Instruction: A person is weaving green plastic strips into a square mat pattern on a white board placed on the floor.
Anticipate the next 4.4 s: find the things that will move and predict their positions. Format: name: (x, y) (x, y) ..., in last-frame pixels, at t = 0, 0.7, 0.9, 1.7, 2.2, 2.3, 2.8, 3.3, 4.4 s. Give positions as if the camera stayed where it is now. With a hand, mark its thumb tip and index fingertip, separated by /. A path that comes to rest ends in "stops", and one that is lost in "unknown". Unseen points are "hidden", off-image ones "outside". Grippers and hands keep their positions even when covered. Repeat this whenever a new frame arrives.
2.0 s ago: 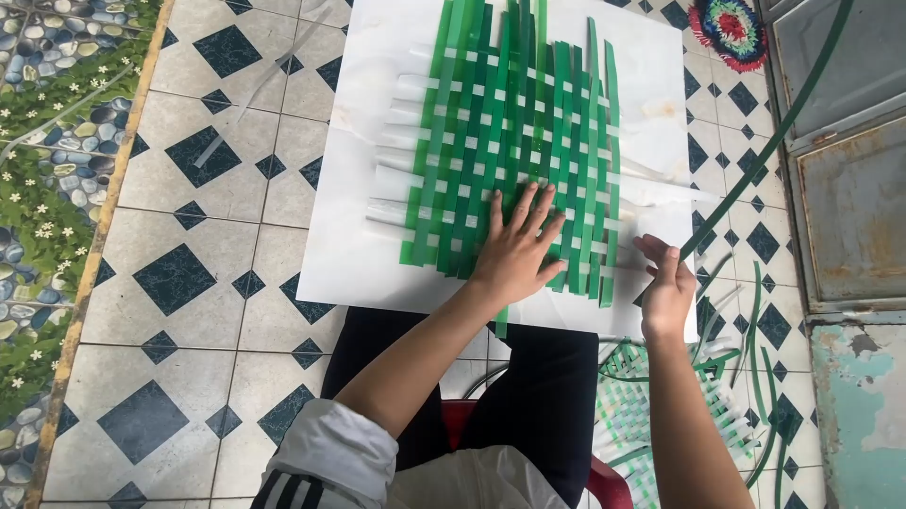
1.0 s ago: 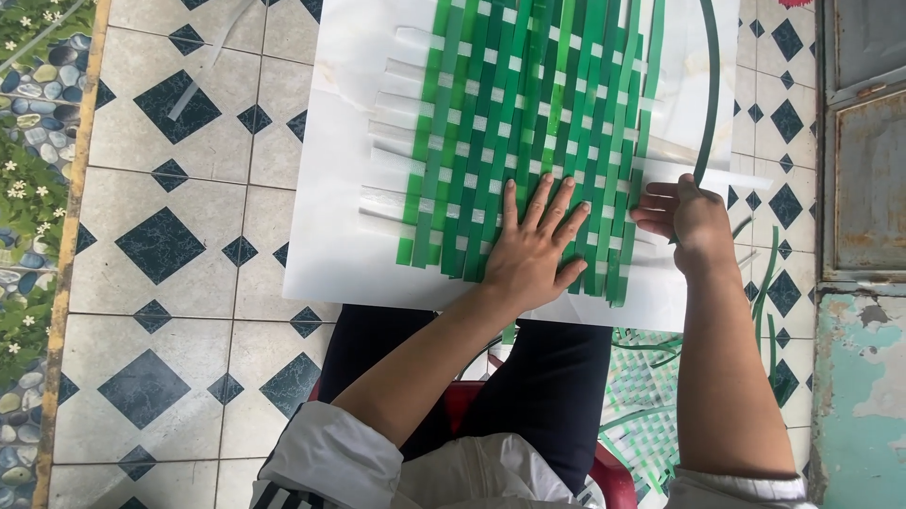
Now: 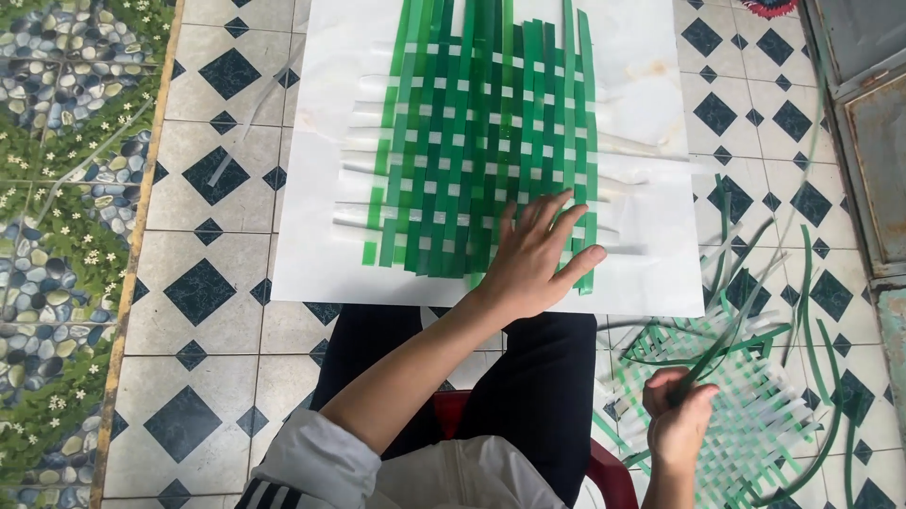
dark green plastic strip: (757, 290) (456, 319) (578, 365) (631, 330) (639, 329) (633, 333) (631, 327) (644, 324) (635, 192)
light green plastic strip: (481, 141) (481, 141) (481, 141) (481, 141) (488, 163) (490, 158) (528, 153) (431, 117) (384, 108)
left hand: (596, 253)/(584, 211) (389, 290)/(408, 270) (557, 358)/(568, 351) (561, 383)/(569, 386) (496, 340)/(473, 355) (490, 328)/(498, 338) (498, 327)/(507, 346) (440, 263)/(458, 296) (476, 178)/(455, 125)
right hand: (715, 388)/(654, 387) (591, 384)/(596, 396) (582, 373)/(602, 394) (639, 337)/(625, 362) (651, 338)/(632, 356) (644, 338)/(627, 355) (640, 336)/(626, 347) (643, 348)/(637, 342) (629, 158)/(615, 141)

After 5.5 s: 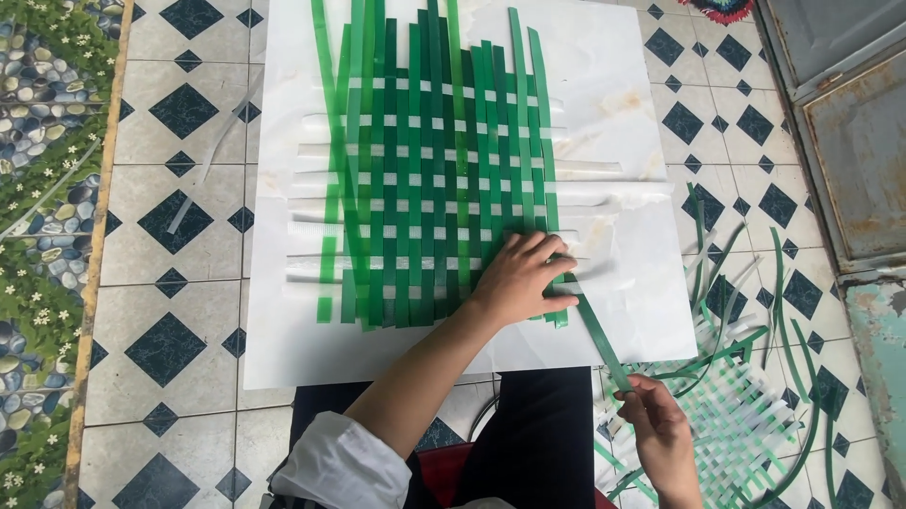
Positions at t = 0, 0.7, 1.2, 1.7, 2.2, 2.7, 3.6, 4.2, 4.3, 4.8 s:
dark green plastic strip: (617, 370) (651, 367) (634, 367) (608, 371) (589, 358) (642, 378) (603, 384) (608, 369) stops
left hand: (575, 301)/(571, 266) (573, 303)/(568, 245) (575, 304)/(568, 219) (575, 307)/(564, 216) (573, 307)/(558, 212) (575, 314)/(567, 227) (544, 269)/(564, 249) stops
right hand: (630, 397)/(625, 381) (663, 373)/(646, 396) (639, 359)/(627, 384) (598, 319)/(602, 354) (588, 306)/(588, 326) (649, 362)/(639, 382) (598, 339)/(602, 361) (612, 349)/(609, 356) (614, 345)/(611, 353) (617, 331)/(608, 344)

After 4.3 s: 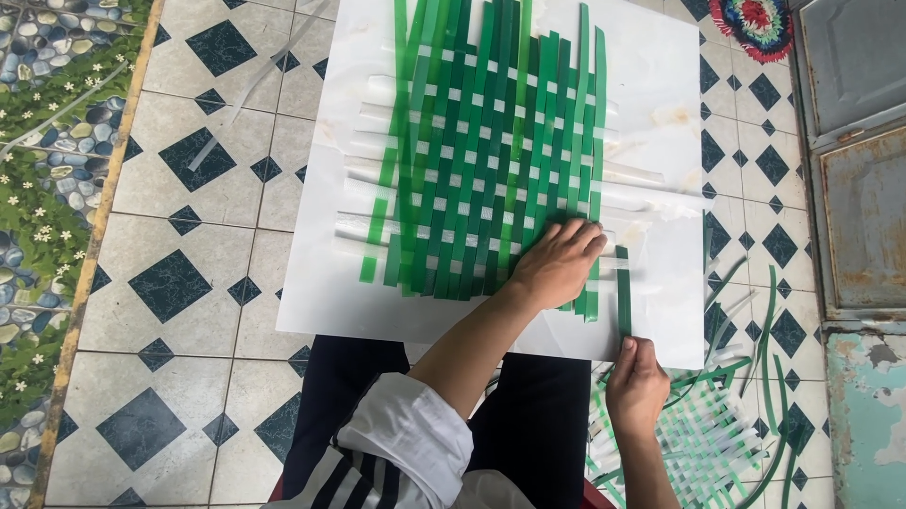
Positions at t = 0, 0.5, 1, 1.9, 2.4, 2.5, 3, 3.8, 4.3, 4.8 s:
green and white woven mat: (488, 161) (488, 161) (488, 161) (488, 161) (488, 161) (488, 161) (488, 161) (493, 172) (494, 180) (495, 186)
dark green plastic strip: (626, 365) (631, 365) (615, 383) (600, 384) (521, 409) (509, 395) (650, 230) (657, 132) (672, 118) (677, 118)
light green plastic strip: (403, 134) (403, 134) (403, 134) (403, 134) (403, 134) (403, 134) (403, 134) (403, 134) (393, 111) (393, 107)
left hand: (580, 261)/(600, 240) (581, 261)/(600, 240) (582, 263)/(600, 239) (619, 326)/(636, 280) (453, 382)/(417, 356) (404, 363)/(357, 347) (300, 292)/(276, 252) (377, 115)/(360, 129) (422, 157)/(379, 140) (424, 180)/(383, 148)
right hand: (634, 345)/(629, 353) (641, 332)/(629, 343) (616, 348)/(597, 369) (608, 361)/(589, 379) (573, 475)/(574, 467) (582, 464)/(582, 455) (683, 385)/(679, 409) (612, 221)/(608, 204) (606, 230)/(610, 209) (602, 232)/(591, 233)

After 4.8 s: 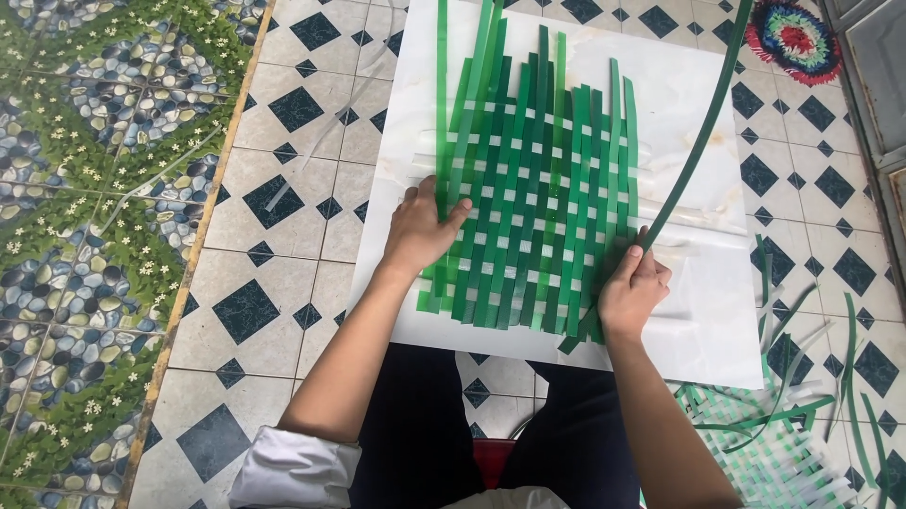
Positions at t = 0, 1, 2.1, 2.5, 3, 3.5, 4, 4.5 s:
green and white woven mat: (532, 209) (513, 219) (518, 183) (529, 207) (539, 220) (539, 196) (535, 189) (556, 197)
dark green plastic strip: (704, 139) (735, 280) (806, 295) (790, 293) (901, 298) (844, 244) (586, 174) (702, 175)
light green plastic strip: (442, 144) (586, 184) (831, 311) (814, 309) (868, 360) (808, 300) (587, 177) (712, 183)
left hand: (468, 204)/(432, 180) (556, 285)/(551, 259) (529, 260)/(503, 196) (519, 292)/(508, 222) (500, 310)/(515, 229) (452, 218)/(392, 170) (424, 200)/(391, 175) (451, 202)/(447, 167)
right hand: (638, 248)/(628, 251) (692, 308)/(655, 276) (764, 405)/(722, 402) (754, 393)/(711, 390) (811, 423)/(760, 415) (750, 370)/(718, 367) (646, 269)/(641, 242) (687, 246)/(659, 247)

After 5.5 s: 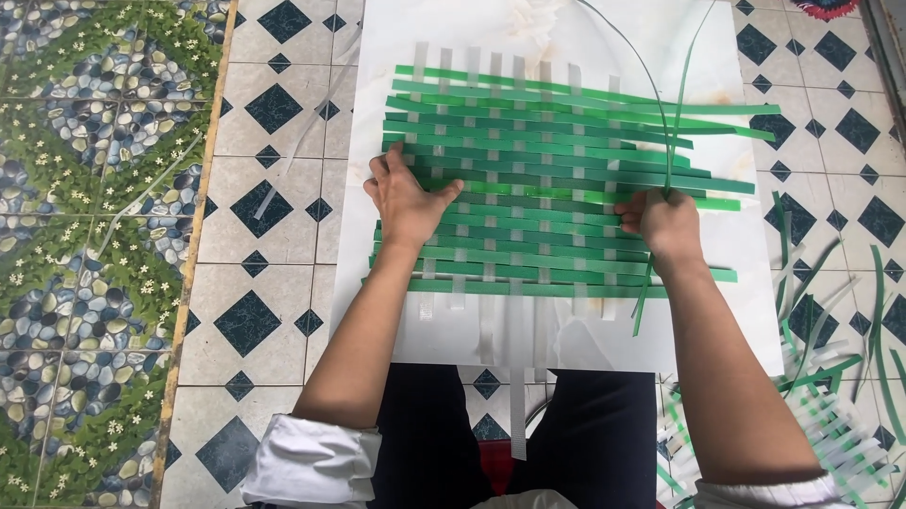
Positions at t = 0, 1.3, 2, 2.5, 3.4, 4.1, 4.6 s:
dark green plastic strip: (665, 127) (624, 127) (624, 126) (582, 155) (469, 360) (481, 357) (364, 273)
light green plastic strip: (675, 141) (630, 142) (630, 143) (623, 245) (494, 353) (569, 275) (644, 245)
left hand: (459, 191)/(401, 146) (439, 199)/(399, 156) (427, 196)/(403, 156) (521, 255)/(501, 217) (411, 315)/(444, 328) (392, 328)/(407, 337) (252, 369)/(280, 334)
right hand: (653, 197)/(631, 202) (613, 190)/(590, 196) (609, 188)/(589, 197) (625, 281)/(595, 296) (637, 423)/(651, 421) (658, 395)/(681, 400) (740, 407)/(714, 413)

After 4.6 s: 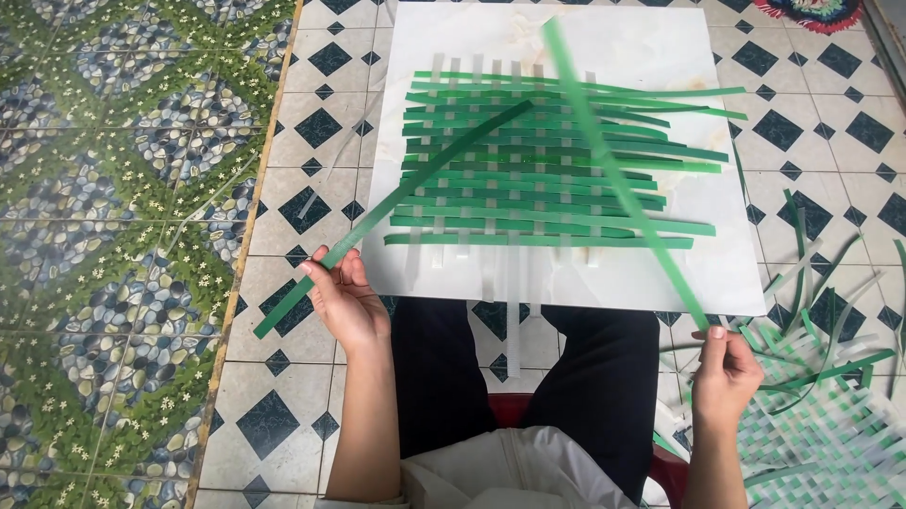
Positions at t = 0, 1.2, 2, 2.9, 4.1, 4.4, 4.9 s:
dark green plastic strip: (389, 202) (567, 294) (571, 306) (534, 304) (547, 254) (655, 187) (600, 203)
light green plastic strip: (627, 195) (792, 277) (799, 337) (605, 201) (577, 216) (752, 153) (592, 206)
left hand: (303, 265)/(324, 250) (469, 281)/(493, 285) (484, 284)/(498, 271) (442, 276)/(469, 280) (458, 276)/(462, 244) (439, 272)/(443, 246) (470, 268)/(476, 247)
right hand: (719, 330)/(698, 340) (743, 332)/(700, 311) (732, 327)/(735, 347) (674, 327)/(677, 323) (654, 332)/(653, 354) (692, 330)/(666, 339) (672, 323)/(664, 341)

